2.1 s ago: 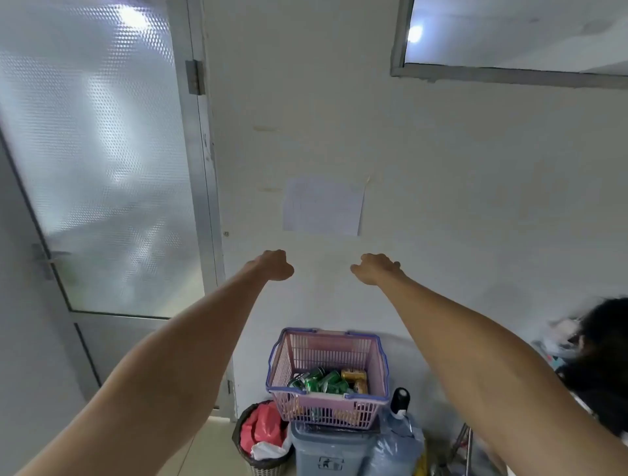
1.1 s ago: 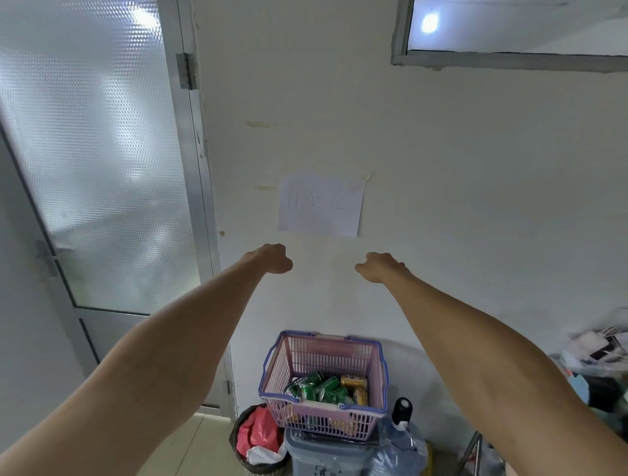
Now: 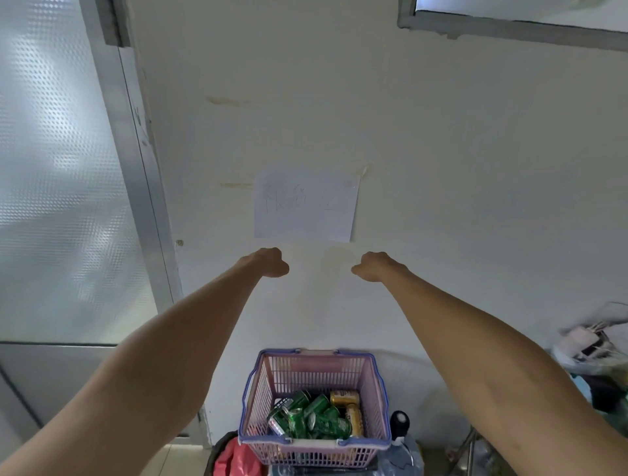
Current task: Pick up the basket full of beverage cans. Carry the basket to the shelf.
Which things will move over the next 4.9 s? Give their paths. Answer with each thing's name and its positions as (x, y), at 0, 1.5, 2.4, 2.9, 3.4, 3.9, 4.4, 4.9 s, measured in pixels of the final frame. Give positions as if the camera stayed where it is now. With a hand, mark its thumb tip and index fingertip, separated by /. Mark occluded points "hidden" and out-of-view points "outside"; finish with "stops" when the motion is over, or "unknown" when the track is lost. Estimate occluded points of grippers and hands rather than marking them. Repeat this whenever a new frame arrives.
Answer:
pink shopping basket with blue handles: (315, 408) (316, 397) (330, 426) (353, 473) outside outside hidden hidden
left hand: (279, 268)/(274, 258) (261, 375)/(249, 380) (276, 382)/(273, 385) (327, 388)/(317, 388) outside/(365, 475) outside unknown
right hand: (359, 268)/(368, 264) (363, 382)/(387, 377) (401, 453)/(403, 456) outside outside unknown

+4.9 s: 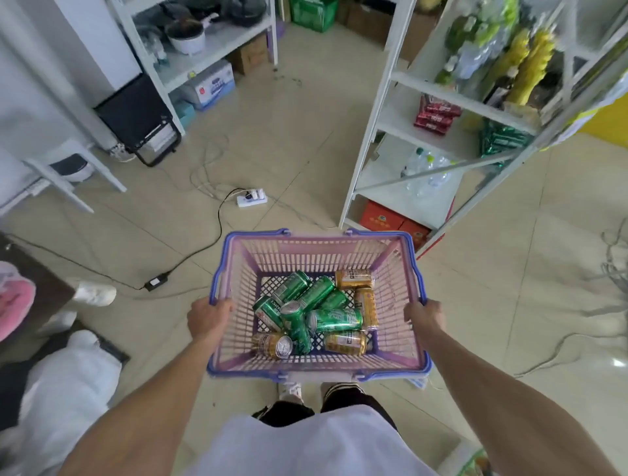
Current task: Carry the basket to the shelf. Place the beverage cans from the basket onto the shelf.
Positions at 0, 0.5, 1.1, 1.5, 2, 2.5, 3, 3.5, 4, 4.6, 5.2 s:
pink shopping basket with blue handles: (320, 306) (317, 184) (280, 110) (281, 56) (320, 23) (344, 27) (344, 73) (337, 141) (348, 157) stops
slim green Sprite can: (296, 327) (296, 327) (296, 327) (296, 327) (296, 327) (296, 327) (296, 327) (296, 327) (296, 327) (296, 327) (347, 166)
slim green Sprite can: (335, 320) (335, 320) (335, 320) (335, 320) (335, 320) (335, 320) (335, 320) (335, 320) (335, 320) (335, 320) (342, 178)
left hand: (232, 306)/(228, 314) (250, 186)/(247, 194) (222, 113)/(220, 119) (230, 52)/(226, 59) (283, 4)/(277, 8) (338, 7)/(332, 8) (358, 55)/(355, 49) (352, 121)/(351, 119) (361, 140)/(360, 137) (367, 138)/(375, 134) (347, 165)/(360, 172)
right hand: (409, 317)/(406, 316) (388, 186)/(386, 188) (342, 108)/(344, 115) (337, 63)/(341, 69) (361, 47)/(361, 54) (354, 54)/(353, 62) (323, 96)/(323, 101) (317, 161)/(316, 163) (329, 176)/(329, 179) (335, 177)/(339, 185) (340, 178)/(351, 182)

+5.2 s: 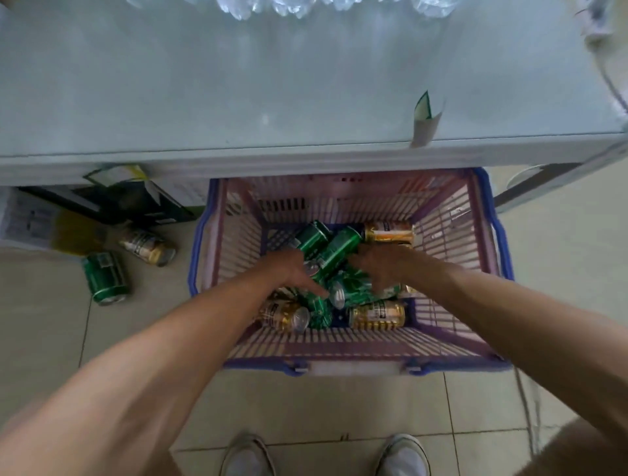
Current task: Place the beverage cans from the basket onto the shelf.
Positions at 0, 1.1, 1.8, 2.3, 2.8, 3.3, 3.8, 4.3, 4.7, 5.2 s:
slim green Sprite can: (316, 299) (317, 280) (225, 36) outside outside outside outside outside outside outside
slim green Sprite can: (363, 290) (369, 250) (401, 91) outside outside outside outside outside outside outside
left hand: (330, 296)/(297, 258) (329, 292)/(313, 261) (239, 48)/outside outside (264, 48)/(239, 0) (266, 53)/(240, 5) (259, 42)/outside (255, 41)/outside (257, 41)/outside (241, 28)/outside
right hand: (376, 291)/(351, 260) (381, 283)/(375, 234) (393, 118)/(409, 47) outside outside (269, 44)/outside outside outside outside (264, 41)/(275, 9)

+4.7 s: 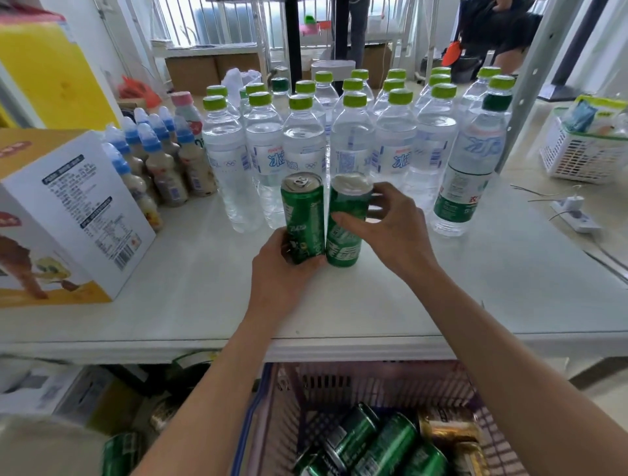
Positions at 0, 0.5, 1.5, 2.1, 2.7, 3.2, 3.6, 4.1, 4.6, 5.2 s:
slim green Sprite can: (347, 220) (337, 217) stops
slim green Sprite can: (386, 446) (386, 446) (386, 446) (392, 446) (395, 455) (381, 439) (369, 427) (381, 419) (360, 278) (384, 235)
slim green Sprite can: (425, 461) (425, 461) (425, 461) (425, 461) outside outside outside (535, 428) (562, 245) (508, 231)
left hand: (324, 257)/(302, 231) (313, 249)/(284, 222) (323, 437)/(319, 441) outside/(376, 443) outside/(379, 437) (390, 445)/(365, 434) (374, 442)/(365, 394) (392, 418)/(378, 373) (313, 262)/(315, 267) (351, 252)/(361, 248)
right hand: (334, 217)/(359, 190) (328, 257)/(336, 237) (447, 454)/(443, 453) outside/(410, 446) outside/(403, 466) outside/(421, 449) outside/(446, 451) (453, 448)/(433, 359) (490, 271)/(475, 238) (455, 251)/(457, 232)

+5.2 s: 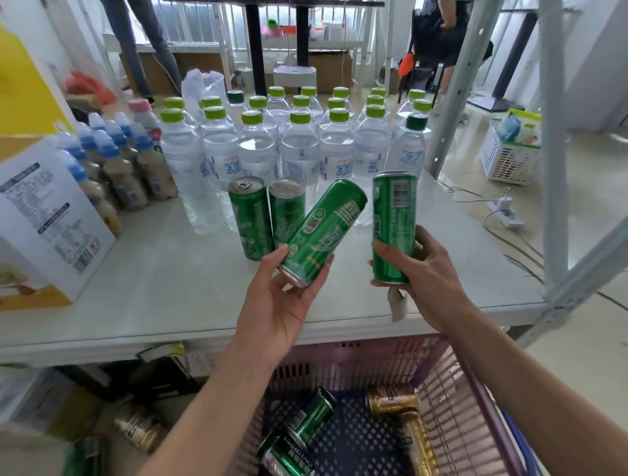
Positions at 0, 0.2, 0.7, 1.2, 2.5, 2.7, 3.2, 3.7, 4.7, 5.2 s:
slim green Sprite can: (323, 234) (321, 235) (329, 247) (337, 237) (325, 217) (326, 217) (325, 217) (320, 242) (337, 232) (333, 232)
slim green Sprite can: (394, 228) (391, 219) (397, 215) (374, 232) (357, 221) (358, 215) (359, 203) stops
left hand: (294, 248)/(307, 245) (300, 253)/(315, 241) (345, 291)/(315, 249) (352, 272)/(325, 245) (332, 259)/(310, 251) (331, 260)/(310, 250) (331, 259)/(307, 248) (335, 250)/(324, 246) (306, 252)/(315, 228) (333, 268)/(316, 259)
right hand: (376, 245)/(384, 230) (380, 245)/(393, 222) (396, 215)/(425, 190) (361, 251)/(376, 221) (351, 254)/(359, 229) (355, 247)/(369, 231) (322, 233)/(331, 171) (326, 235)/(330, 253) (324, 253)/(343, 228) (331, 264)/(341, 235)

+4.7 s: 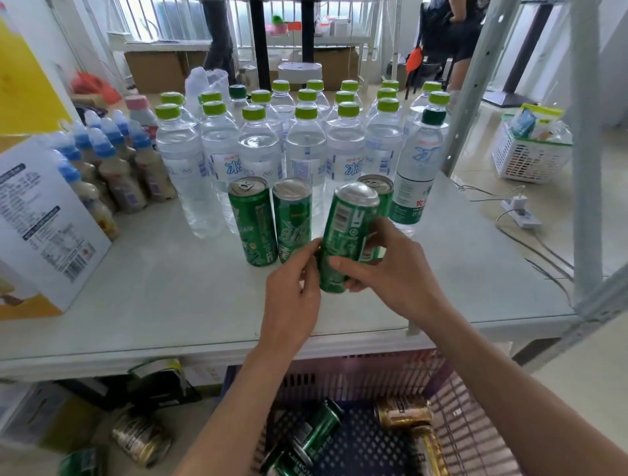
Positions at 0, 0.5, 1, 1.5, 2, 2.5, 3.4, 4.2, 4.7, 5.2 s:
slim green Sprite can: (346, 238) (341, 237) (339, 225) (331, 219) stops
slim green Sprite can: (377, 208) (377, 208) (370, 214) (363, 210) (368, 219) stops
green Tsingtao beer can: hidden hidden (289, 469) (289, 469) (289, 469) (289, 469) outside (334, 416) (341, 321) (360, 274)
gold beverage can: hidden hidden hidden hidden hidden outside (382, 469) (442, 377) (460, 283) (470, 240)
left hand: (312, 259)/(322, 233) (342, 276)/(323, 266) (337, 272)/(339, 270) (333, 278)/(340, 254) (329, 282)/(339, 264) (309, 443)/(301, 447) outside/(311, 460) (353, 432)/(339, 359) (355, 327)/(320, 281) (382, 275)/(338, 236)
right hand: (332, 260)/(352, 233) (339, 271)/(350, 240) (359, 265)/(374, 222) (352, 249)/(364, 213) (351, 255)/(373, 228) outside outside/(363, 436) (450, 397)/(411, 320) (452, 291)/(469, 231) (441, 237)/(490, 192)

